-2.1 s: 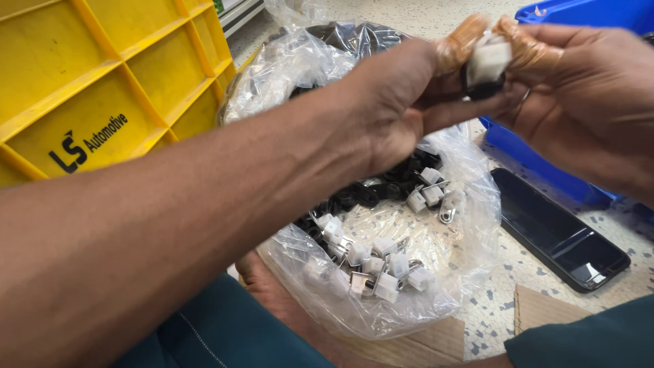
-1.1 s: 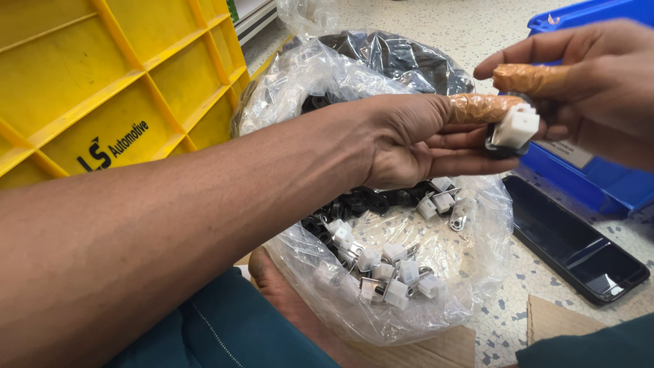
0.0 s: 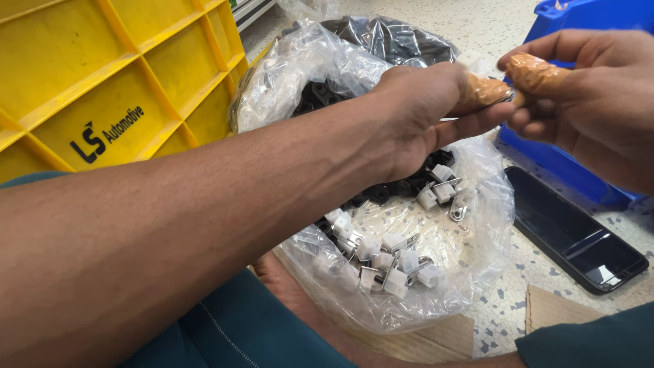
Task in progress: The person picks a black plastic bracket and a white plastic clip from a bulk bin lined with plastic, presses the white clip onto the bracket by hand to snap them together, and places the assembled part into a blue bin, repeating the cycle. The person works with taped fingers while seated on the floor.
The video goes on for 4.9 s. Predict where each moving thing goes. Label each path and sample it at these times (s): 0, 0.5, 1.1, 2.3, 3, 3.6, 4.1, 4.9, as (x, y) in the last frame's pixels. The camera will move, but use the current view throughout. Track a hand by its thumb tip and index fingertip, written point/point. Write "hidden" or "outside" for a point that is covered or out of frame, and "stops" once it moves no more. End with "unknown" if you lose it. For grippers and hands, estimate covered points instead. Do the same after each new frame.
white clip with black bracket: (493, 82) (496, 79) (480, 67) hidden hidden hidden hidden hidden
black plastic bracket: hidden hidden hidden hidden (451, 71) (472, 87) (484, 79) (477, 113)
white plastic clip with metal tab: hidden hidden hidden hidden (507, 44) (493, 67) (491, 110) (491, 83)
left hand: (485, 84)/(497, 92) (499, 95)/(511, 100) (480, 92)/(486, 69) (371, 185)/(379, 175) (438, 57)/(444, 71) (455, 81)/(467, 84) (468, 99)/(473, 80) (458, 104)/(461, 106)
right hand: (517, 64)/(501, 72) (511, 62)/(487, 69) (520, 64)/(482, 79) (399, 257)/(392, 241) (511, 67)/(499, 39) (507, 81)/(489, 64) (506, 93)/(478, 103) (503, 104)/(491, 82)

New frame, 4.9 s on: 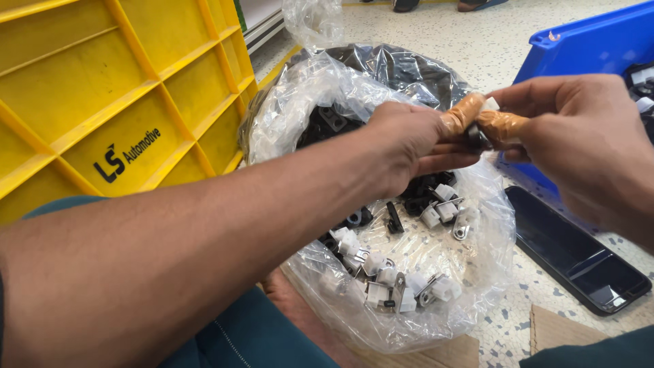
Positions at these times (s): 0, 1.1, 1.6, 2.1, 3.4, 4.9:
black plastic bracket: (477, 135) (480, 159) (483, 142) (509, 141) (470, 141) (485, 169)
white plastic clip with metal tab: (489, 107) (479, 139) (484, 120) (513, 120) hidden (470, 133)
left hand: (459, 126)/(462, 128) (471, 127)/(480, 140) (468, 113)/(479, 123) (494, 105)/(505, 117) (461, 138)/(468, 141) (483, 144)/(485, 155)
right hand: (502, 127)/(489, 106) (505, 109)/(482, 116) (502, 108)/(478, 113) (510, 89)/(479, 96) (492, 113)/(466, 136) (501, 118)/(476, 128)

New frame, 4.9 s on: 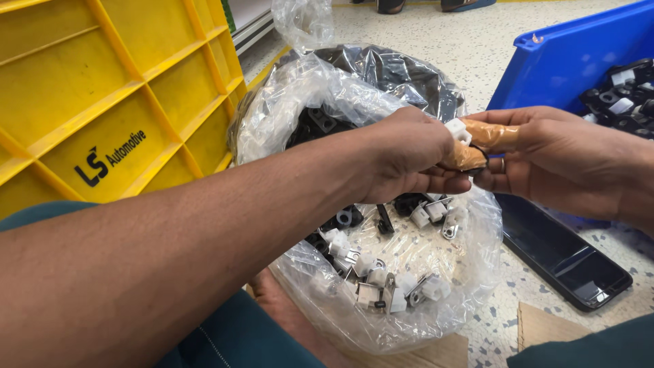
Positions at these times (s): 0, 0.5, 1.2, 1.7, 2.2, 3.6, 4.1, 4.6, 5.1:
black plastic bracket: (384, 220) (384, 220) (409, 159) (433, 97) (454, 113) (470, 126) (470, 120) (464, 103) (466, 120)
white plastic clip with metal tab: hidden hidden hidden (474, 109) (471, 105) (484, 88) (480, 97) (482, 85) (475, 93)
left hand: (470, 144)/(473, 155) (389, 171)/(380, 167) (385, 210)/(385, 196) (432, 113)/(426, 104) (442, 112)/(454, 111) (450, 111)/(457, 95) (454, 91)/(464, 109) (459, 76)/(471, 106) (455, 119)/(455, 96)
right hand: (488, 118)/(463, 128) (447, 189)/(442, 185) (435, 300)/(421, 268) (486, 129)/(467, 107) (488, 117)/(476, 102) (496, 113)/(492, 89) (483, 109)/(481, 89) (487, 98)/(484, 70) (505, 107)/(492, 89)

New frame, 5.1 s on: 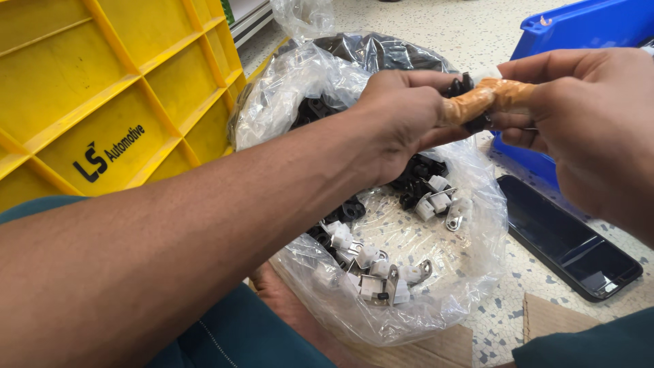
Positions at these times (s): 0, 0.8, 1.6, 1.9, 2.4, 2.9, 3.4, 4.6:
black plastic bracket: (471, 107) (495, 136) (503, 134) (500, 142) (481, 142) (477, 141) (474, 141) hidden
white plastic clip with metal tab: (480, 80) (500, 114) (511, 113) (510, 118) (493, 122) (465, 103) (458, 103) hidden
left hand: (459, 107)/(460, 84) (481, 102)/(488, 118) (496, 95)/(506, 104) (495, 105)/(501, 121) (484, 113)/(480, 132) (487, 102)/(483, 120) (471, 120)/(482, 130) (400, 109)/(393, 116)
right hand: (511, 94)/(498, 75) (518, 80)/(500, 82) (515, 69)/(472, 95) (510, 67)/(475, 91) (504, 100)/(479, 114) (503, 103)/(484, 119) (495, 107)/(480, 114) (574, 65)/(542, 88)

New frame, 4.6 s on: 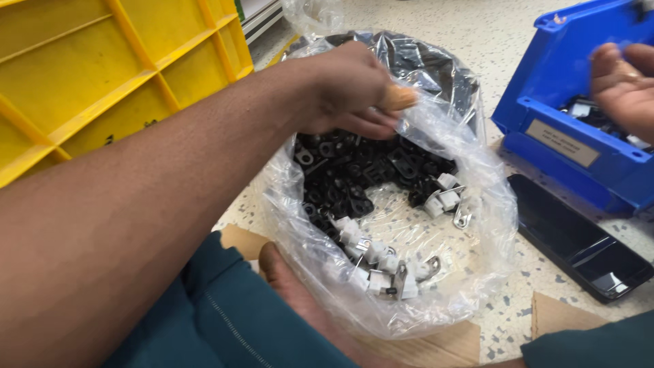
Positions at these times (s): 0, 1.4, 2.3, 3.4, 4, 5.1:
black plastic bracket: hidden (464, 113) (482, 61) (482, 100) (490, 124) (527, 149)
white plastic clip with metal tab: hidden (484, 86) (499, 83) (481, 72) (487, 103) (538, 125)
left hand: (410, 106)/(403, 114) (462, 107)/(456, 121) (466, 92)/(477, 72) (466, 86)/(473, 70) (485, 87)/(502, 104) (508, 109)/(516, 125)
right hand: (588, 64)/(555, 87) (511, 89)/(489, 81) (532, 102)/(496, 86) (524, 94)/(499, 96) (509, 77)/(485, 99) (534, 86)/(498, 90)

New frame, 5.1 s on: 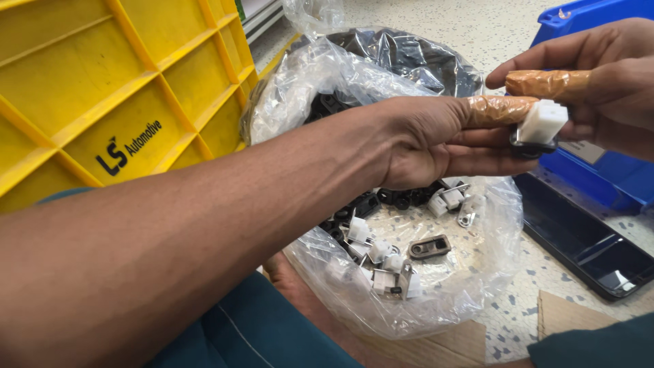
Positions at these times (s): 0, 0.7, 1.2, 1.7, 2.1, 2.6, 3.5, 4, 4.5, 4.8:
black plastic bracket: (531, 146) (484, 112) (514, 123) (516, 128) (498, 106) (508, 97) hidden hidden hidden hidden
white plastic clip with metal tab: (543, 122) (452, 93) (489, 97) (489, 98) (471, 87) (490, 72) hidden hidden hidden hidden
black plastic bracket: hidden hidden hidden hidden hidden hidden (411, 103) (452, 113) (464, 98) (479, 90)
white plastic clip with metal tab: hidden hidden hidden hidden hidden hidden hidden (492, 86) (485, 84) (500, 71)
left hand: (512, 106)/(520, 122) (471, 104)/(474, 111) (489, 110)/(504, 126) (510, 122)/(511, 131) (490, 110)/(493, 105) (474, 100)/(474, 97) (402, 125)/(390, 116) (437, 120)/(441, 123) (461, 81)/(466, 93) (467, 77)/(474, 79)
right hand: (538, 83)/(501, 86) (529, 76)/(499, 108) (524, 94)/(511, 100) (514, 84)/(487, 101) (522, 79)/(492, 114) (554, 70)/(523, 92) (394, 290)/(401, 257) (525, 98)/(511, 86) (519, 96)/(510, 81) (516, 90)/(502, 75)

